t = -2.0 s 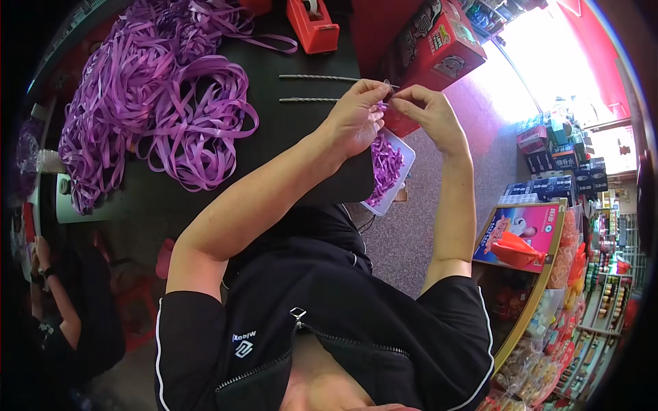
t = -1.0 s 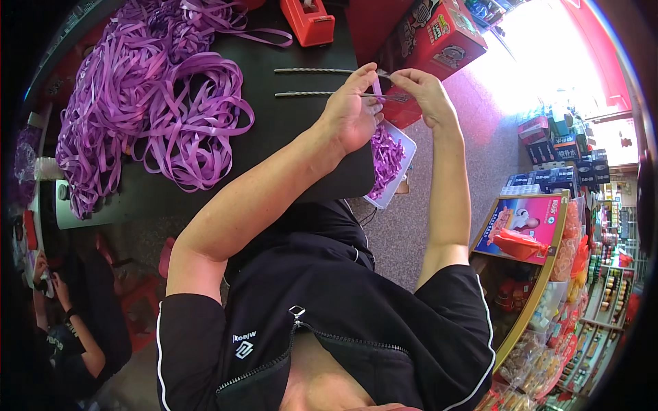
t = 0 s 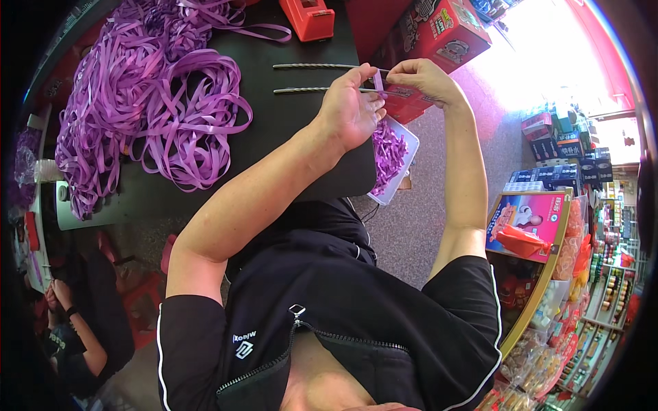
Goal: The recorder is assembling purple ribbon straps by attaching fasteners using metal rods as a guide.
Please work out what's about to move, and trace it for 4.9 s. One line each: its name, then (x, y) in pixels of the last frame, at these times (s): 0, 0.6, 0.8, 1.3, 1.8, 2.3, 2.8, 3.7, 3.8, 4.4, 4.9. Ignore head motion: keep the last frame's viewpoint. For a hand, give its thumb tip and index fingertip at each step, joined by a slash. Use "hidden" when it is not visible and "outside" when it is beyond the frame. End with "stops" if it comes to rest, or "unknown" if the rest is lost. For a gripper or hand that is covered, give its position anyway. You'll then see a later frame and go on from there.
right hand: (390, 79)/(390, 80) (381, 79)/(384, 76) (385, 77)/(392, 61) (386, 85)/(378, 80) (387, 83)/(381, 83) (406, 80)/(398, 91) (398, 76)/(393, 77) (361, 82)/(353, 83) (362, 78)/(352, 81) (355, 78)/(348, 78) (341, 74)/(336, 74)

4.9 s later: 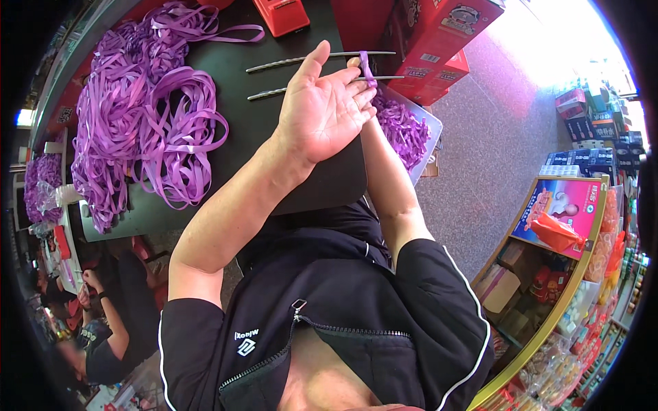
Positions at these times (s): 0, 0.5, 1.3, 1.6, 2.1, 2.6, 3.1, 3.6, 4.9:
purple ribbon strap: (367, 69) (366, 70) (363, 63) (363, 60) (369, 70) (372, 68) (369, 68) (370, 70) (431, 100)
left hand: (322, 46)/(367, 73) (320, 45)/(369, 69) (326, 46)/(355, 59) (329, 45)/(356, 54) (324, 42)/(353, 59) (323, 43)/(358, 55) (321, 43)/(359, 52) (325, 42)/(360, 56) (359, 98)/(347, 51)
right hand: (336, 62)/(330, 62) (326, 62)/(320, 62) (363, 68)/(391, 66) (365, 66)/(382, 63) (371, 53)/(376, 52) (384, 67)/(388, 67) (383, 58)/(383, 64) (374, 59)/(366, 66) (433, 89)/(430, 88)

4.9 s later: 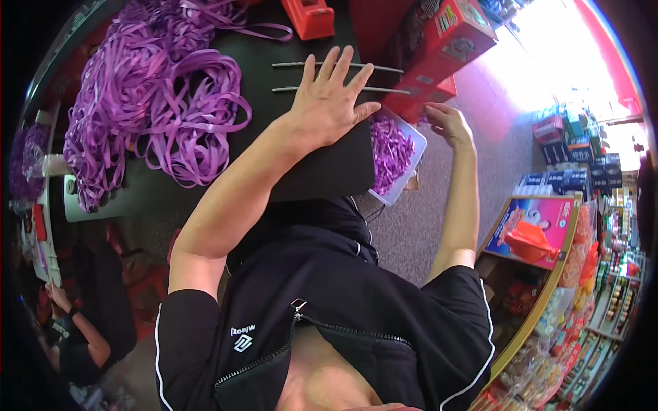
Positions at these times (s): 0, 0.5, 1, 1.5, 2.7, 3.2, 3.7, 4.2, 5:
purple ribbon strap: hidden hidden hidden hidden (178, 81) (335, 98) (394, 211) (435, 236) (384, 86)
left hand: (373, 105)/(368, 64) (326, 257)/(340, 252) (261, 224)/(238, 203) (260, 221)/(240, 204) (259, 222)/(239, 205) (267, 240)/(257, 220) (403, 223)/(410, 176) (441, 223)/(433, 217) (389, 47)/(387, 39)
right hand: (427, 107)/(424, 107) (424, 152)/(421, 149) (296, 87)/(284, 78) (185, 121)/(175, 115) (180, 89)/(192, 80) (560, 12)/(573, 68) (407, 216)/(411, 219) (447, 223)/(439, 221) (391, 83)/(386, 78)

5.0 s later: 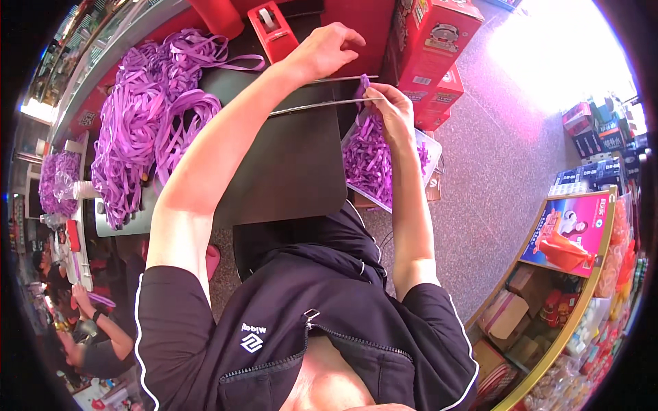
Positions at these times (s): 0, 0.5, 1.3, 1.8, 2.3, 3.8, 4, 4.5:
purple ribbon strap: (365, 95) (355, 89) (358, 107) (349, 124) (356, 133) (358, 41) (354, 32) (364, 79)
left hand: (358, 53)/(358, 46) (354, 76)/(351, 72) (351, 78)/(347, 75) (350, 76)/(346, 72) (347, 73)/(345, 70) (352, 76)/(348, 76) (352, 77)/(350, 76) (345, 86)/(348, 81)
right hand: (371, 90)/(367, 86) (355, 95)/(356, 92) (364, 139)/(364, 135) (347, 169)/(349, 166) (360, 200)/(360, 195) outside outside (370, 42)/(353, 50)

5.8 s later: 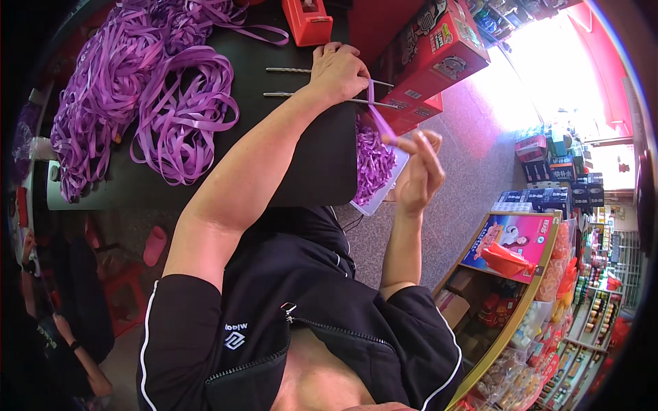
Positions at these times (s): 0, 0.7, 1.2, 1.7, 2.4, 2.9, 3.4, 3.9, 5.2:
purple ribbon strap: (377, 113) (368, 83) (367, 95) (367, 93) (370, 92) (369, 93) (369, 94) (368, 93) hidden
piece of clear tape: hidden hidden hidden hidden hidden hidden hidden (326, 18) (342, 20)
left hand: (361, 82)/(363, 78) (359, 83)/(361, 77) (358, 83)/(364, 78) (356, 73)/(362, 66) (355, 53)/(368, 68) (341, 57)/(361, 71) (340, 57)/(369, 70) (339, 57)/(369, 70) (337, 56)/(373, 57)
right hand: (414, 152)/(410, 124) (391, 51)/(382, 39) (389, 113)/(380, 98) (399, 114)/(388, 101) (406, 97)/(387, 95) (377, 11)/(371, 11) (322, 1)/(325, 8) (337, 13)/(340, 23) (337, 25)/(332, 32)

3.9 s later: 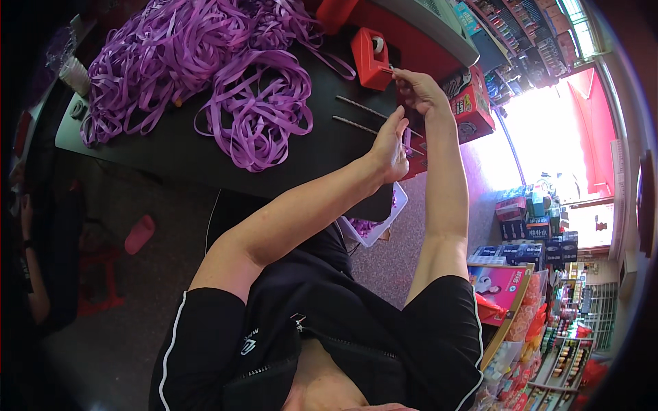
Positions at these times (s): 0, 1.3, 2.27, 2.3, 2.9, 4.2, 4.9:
piece of clear tape: (387, 70) (394, 74) (423, 156) (423, 157) (419, 155) hidden hidden
left hand: (399, 107)/(408, 122) (398, 106)/(419, 113) (421, 128)/(415, 135) (423, 131)/(417, 136) (423, 134)/(419, 136) (400, 115)/(417, 122) (396, 116)/(410, 124)
right hand: (397, 69)/(396, 77) (389, 76)/(384, 81) (433, 136)/(420, 143) (433, 136)/(420, 142) (436, 139)/(420, 137) (403, 138)/(405, 141) (399, 142)/(387, 130)

